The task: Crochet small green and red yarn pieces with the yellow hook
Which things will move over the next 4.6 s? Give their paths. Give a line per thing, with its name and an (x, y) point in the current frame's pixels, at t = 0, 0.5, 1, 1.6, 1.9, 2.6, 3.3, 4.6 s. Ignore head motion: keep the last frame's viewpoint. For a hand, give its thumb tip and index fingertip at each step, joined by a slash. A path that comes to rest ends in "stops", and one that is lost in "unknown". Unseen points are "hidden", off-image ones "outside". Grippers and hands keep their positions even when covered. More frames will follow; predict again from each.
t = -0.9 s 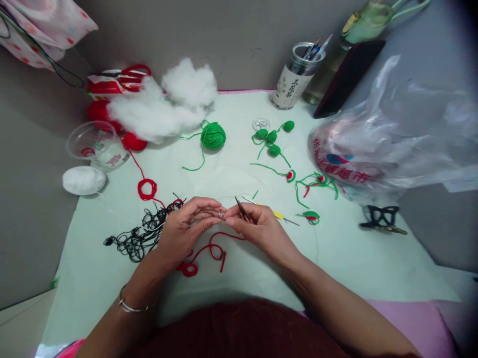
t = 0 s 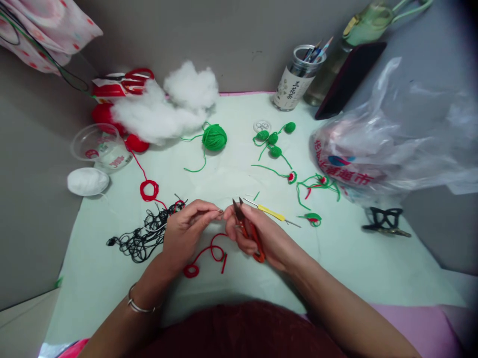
orange thread snips: (249, 231) (248, 239) (251, 240) (253, 241) (253, 241) (251, 242) (231, 221) hidden
left hand: (217, 211)/(219, 213) (217, 210)/(215, 210) (224, 217)/(219, 215) (224, 220)/(222, 221) (222, 220)/(221, 222) (217, 218)/(221, 223) (218, 217)/(223, 222) (223, 218)/(222, 226)
right hand: (236, 203)/(225, 219) (230, 214)/(222, 232) (230, 216)/(226, 238) (230, 218)/(228, 240) (231, 219)/(229, 242) (229, 221)/(227, 243) (224, 222)/(236, 239) (239, 226)/(230, 228)

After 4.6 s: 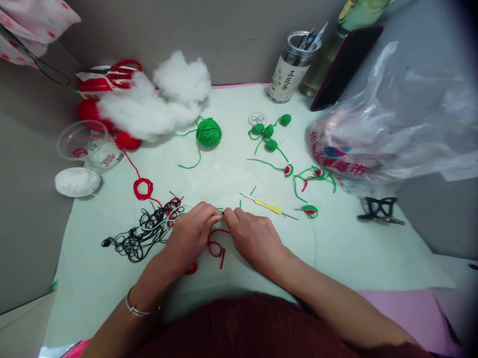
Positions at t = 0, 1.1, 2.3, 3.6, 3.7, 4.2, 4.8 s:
orange thread snips: hidden (251, 224) (245, 208) (249, 237) (249, 237) (250, 237) (253, 240)
left hand: (219, 214)/(219, 222) (231, 223)/(223, 217) (221, 209)/(216, 212) (219, 208)/(216, 208) (219, 208)/(216, 209) (219, 210)/(218, 212) (219, 213)/(221, 214)
right hand: (236, 222)/(227, 224) (225, 213)/(231, 220) (223, 210)/(224, 213) (224, 210)/(223, 231) stops

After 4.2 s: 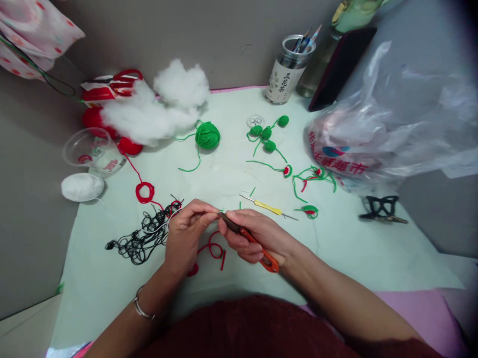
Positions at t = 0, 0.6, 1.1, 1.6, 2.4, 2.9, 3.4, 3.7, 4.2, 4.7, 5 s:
orange thread snips: (248, 238) (251, 241) hidden hidden (241, 211) (241, 213) (246, 209) (248, 220) (243, 230) stops
left hand: (218, 212)/(217, 214) (218, 215)/(220, 216) (220, 216)/(223, 217) (220, 214)/(221, 216) (225, 213)/(221, 216) (224, 214)/(221, 220) (217, 205)/(213, 215) (213, 203)/(211, 208) (216, 208)/(215, 213) (216, 211)/(215, 212) (217, 212)/(220, 214)
right hand: (224, 211)/(223, 232) (223, 214)/(224, 234) (222, 218)/(235, 237) (222, 221)/(225, 229) (224, 214)/(229, 221) (228, 215)/(231, 219) (231, 205)/(223, 204) (238, 196)/(219, 220) (227, 209)/(226, 232) stops

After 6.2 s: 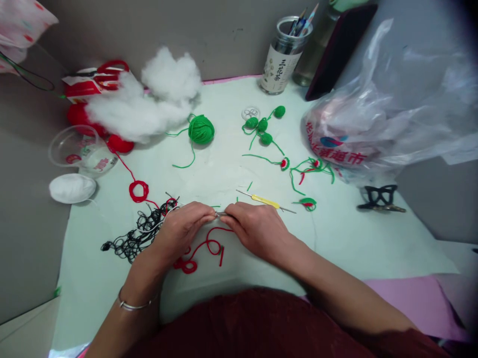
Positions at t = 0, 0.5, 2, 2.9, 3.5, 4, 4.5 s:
orange thread snips: (223, 214) (221, 215) (241, 207) (242, 203) (252, 190) (261, 187) (268, 185)
small metal ring: (217, 214) (216, 215) (220, 214) (218, 212) (214, 215) (185, 207) (153, 197)
left hand: (213, 215)/(214, 219) (213, 216)/(213, 223) (220, 212)/(218, 219) (222, 213)/(217, 218) (214, 212)/(211, 217) (189, 206)/(191, 213) (152, 195)/(163, 206)
right hand: (222, 218)/(229, 222) (227, 217)/(233, 222) (223, 213)/(231, 225) (217, 212)/(220, 213) (238, 194)/(237, 191) (235, 179)/(231, 174) (118, 91)/(115, 93)

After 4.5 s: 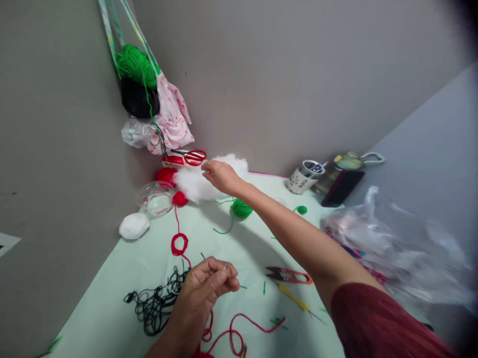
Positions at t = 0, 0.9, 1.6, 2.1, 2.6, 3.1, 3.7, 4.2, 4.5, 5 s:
red-handled scissors: (187, 156) (195, 152) (271, 288) (265, 300) (266, 295) (263, 287) (261, 286) (254, 283) (257, 286) (268, 267)
small metal ring: (225, 267) (214, 260) (241, 283) (243, 282) (244, 282) (245, 281) (243, 278) (240, 274) (243, 278) (241, 272)
left hand: (231, 268)/(226, 277) (216, 256)/(212, 269) (240, 283)/(236, 287) (242, 293)/(243, 295) (244, 290)/(245, 294) (246, 284)/(243, 285) (244, 276)/(241, 280) (238, 274)/(238, 278) (242, 278)/(242, 282) (243, 270)/(239, 272)
right hand: (206, 174)/(201, 173) (203, 158)/(197, 151) (262, 325)/(252, 269) (263, 324)/(251, 287) (263, 308)/(253, 281) (267, 301)/(251, 278) (260, 295)/(246, 278) (253, 294)/(242, 276) (259, 298)/(246, 284) (261, 276)/(258, 256)

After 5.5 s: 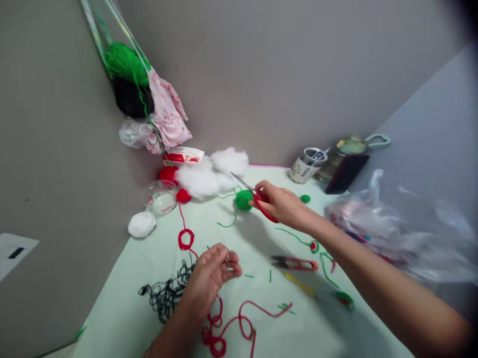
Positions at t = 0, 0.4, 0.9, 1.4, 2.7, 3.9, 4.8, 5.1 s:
red-handled scissors: (255, 193) (208, 149) (197, 153) stops
yellow crochet hook: (300, 284) (300, 284) (300, 284) (300, 284) (300, 284) (316, 297) (322, 277) (308, 267)
small metal ring: hidden hidden hidden (252, 275) (290, 317) hidden (276, 313) (276, 313)
red yarn strand: (241, 320) (241, 320) (241, 320) (241, 320) (242, 320) (262, 316) (242, 321) (246, 325)
left hand: (233, 248)/(225, 259) (225, 244)/(221, 260) (221, 238)/(221, 248) (256, 269)/(252, 278) (230, 330)/(229, 341) (269, 309)/(272, 320) (199, 259)/(198, 265) (229, 230)/(231, 229)
right hand: (250, 199)/(254, 194) (208, 151)/(209, 149) (211, 177)/(208, 178) (254, 274)/(250, 273) (294, 310)/(285, 307) (317, 305)/(318, 309) (304, 267)/(302, 277) (290, 259)/(287, 269)

